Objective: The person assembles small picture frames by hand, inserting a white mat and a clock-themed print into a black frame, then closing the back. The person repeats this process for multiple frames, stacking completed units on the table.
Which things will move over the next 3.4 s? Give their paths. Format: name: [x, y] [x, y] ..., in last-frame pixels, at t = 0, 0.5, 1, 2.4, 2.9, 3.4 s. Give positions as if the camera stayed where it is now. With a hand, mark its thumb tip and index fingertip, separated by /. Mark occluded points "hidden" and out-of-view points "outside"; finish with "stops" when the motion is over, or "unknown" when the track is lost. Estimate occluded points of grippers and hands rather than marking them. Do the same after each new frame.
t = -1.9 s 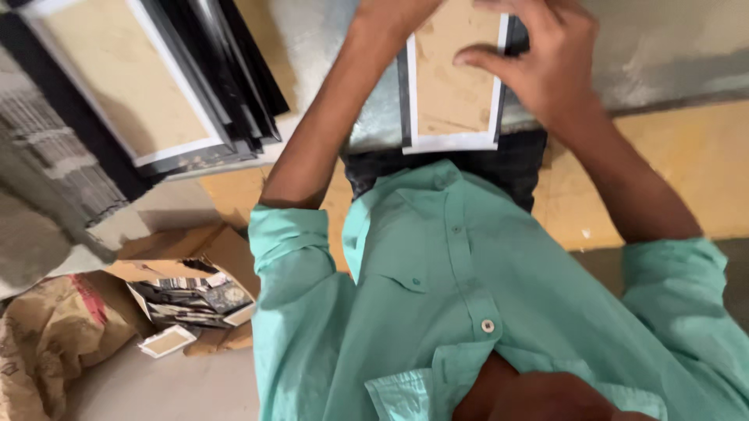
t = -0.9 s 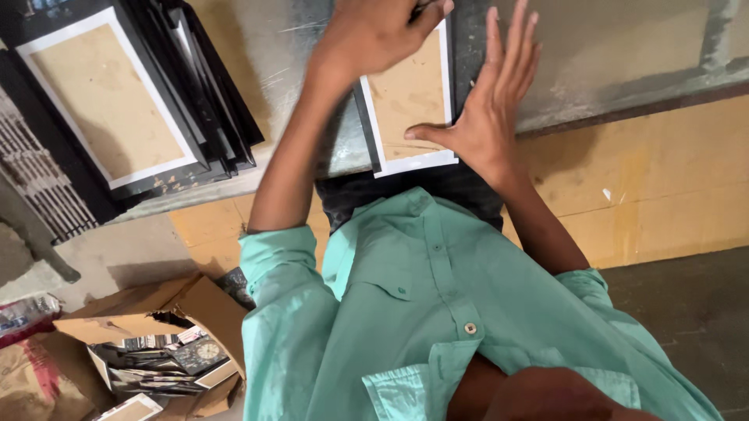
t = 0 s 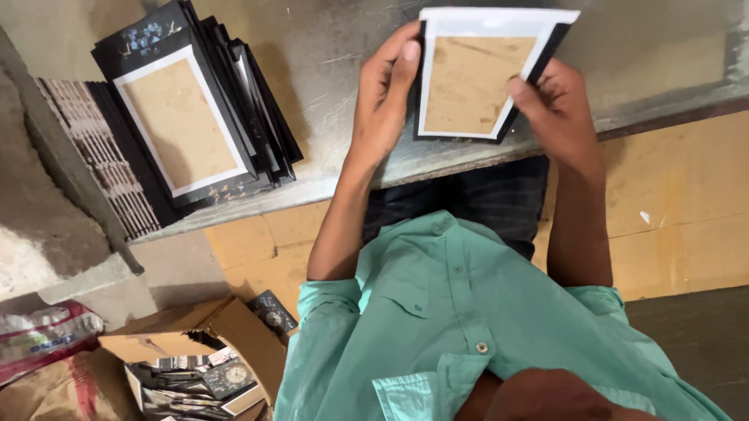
cardboard panel wrapped in black clock print: [480, 77] [477, 79] [473, 90] [451, 98] [448, 119] [407, 139]
left hand: [411, 49]/[435, 27] [424, 33]/[447, 38] [427, 65]/[438, 43] [436, 87]/[442, 66] unknown
right hand: [524, 72]/[518, 71] [570, 25]/[555, 48] [537, 25]/[545, 22] [457, 90]/[454, 46] [456, 105]/[490, 67] [411, 126]/[506, 43]

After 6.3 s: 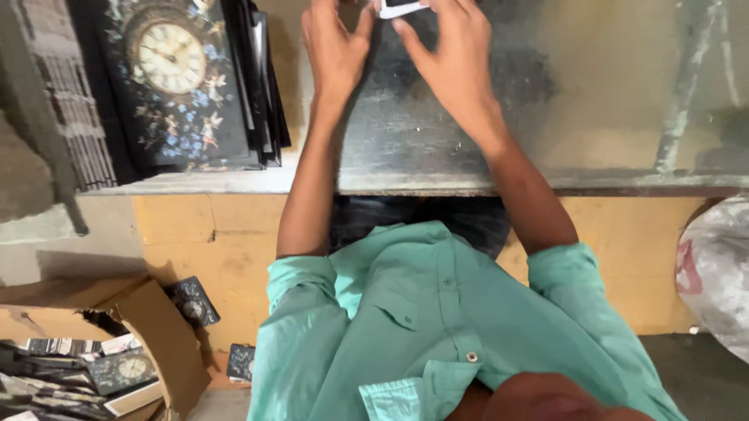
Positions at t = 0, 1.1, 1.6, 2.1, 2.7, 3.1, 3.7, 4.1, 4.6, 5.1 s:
cardboard panel wrapped in black clock print: hidden hidden hidden [692, 79] [463, 180] [480, 137] [477, 130] [481, 120] [481, 94] [460, 160]
stack of white-bordered clock prints: [404, 5] [437, 0] [445, 0] outside stops
left hand: [370, 8]/[354, 2] [383, 17]/outside [423, 21]/outside [476, 31]/outside [439, 166]/[476, 144] [448, 121]/[491, 85] [433, 124]/[459, 98] [442, 82]/[445, 49] [448, 141]/[458, 85] [425, 159]/[450, 134]

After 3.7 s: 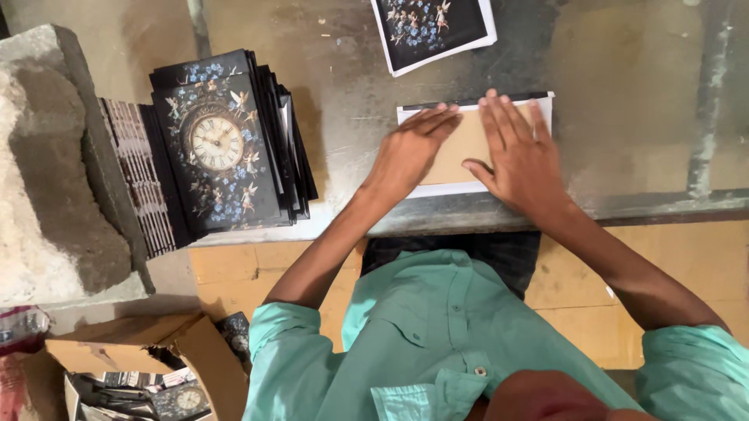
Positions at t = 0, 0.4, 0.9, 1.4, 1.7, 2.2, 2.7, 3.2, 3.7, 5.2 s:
cardboard panel wrapped in black clock print: [474, 145] [477, 136] [471, 112] [458, 173] [471, 154] [498, 140] [486, 144] [484, 145] [488, 161] [474, 175]
left hand: [432, 143]/[454, 118] [435, 105]/[435, 77] [441, 156]/[449, 106] [426, 175]/[449, 151] [430, 143]/[457, 112] [452, 141]/[468, 118] [490, 105]/[471, 90] [459, 101]/[479, 95] [469, 92]/[485, 114] [478, 138]/[481, 123]
right hand: [462, 166]/[489, 103] [458, 159]/[534, 88] [510, 155]/[506, 134] [503, 162]/[502, 140] [502, 142]/[501, 115] [486, 166]/[524, 114] [460, 187]/[541, 115] [545, 108]/[537, 120] [557, 118]/[554, 135] [479, 176]/[497, 129]

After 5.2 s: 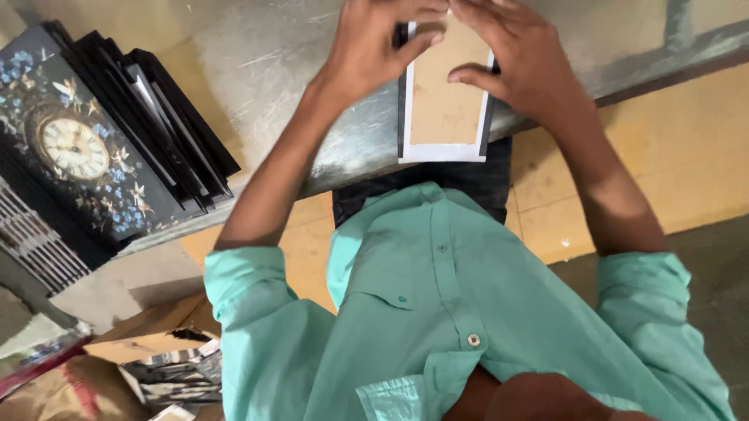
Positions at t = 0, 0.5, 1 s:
cardboard panel wrapped in black clock print: [446, 84] [446, 100] [448, 91]
right hand: [454, 83]/[463, 8] [446, 92]/[475, 43] [457, 71]/outside

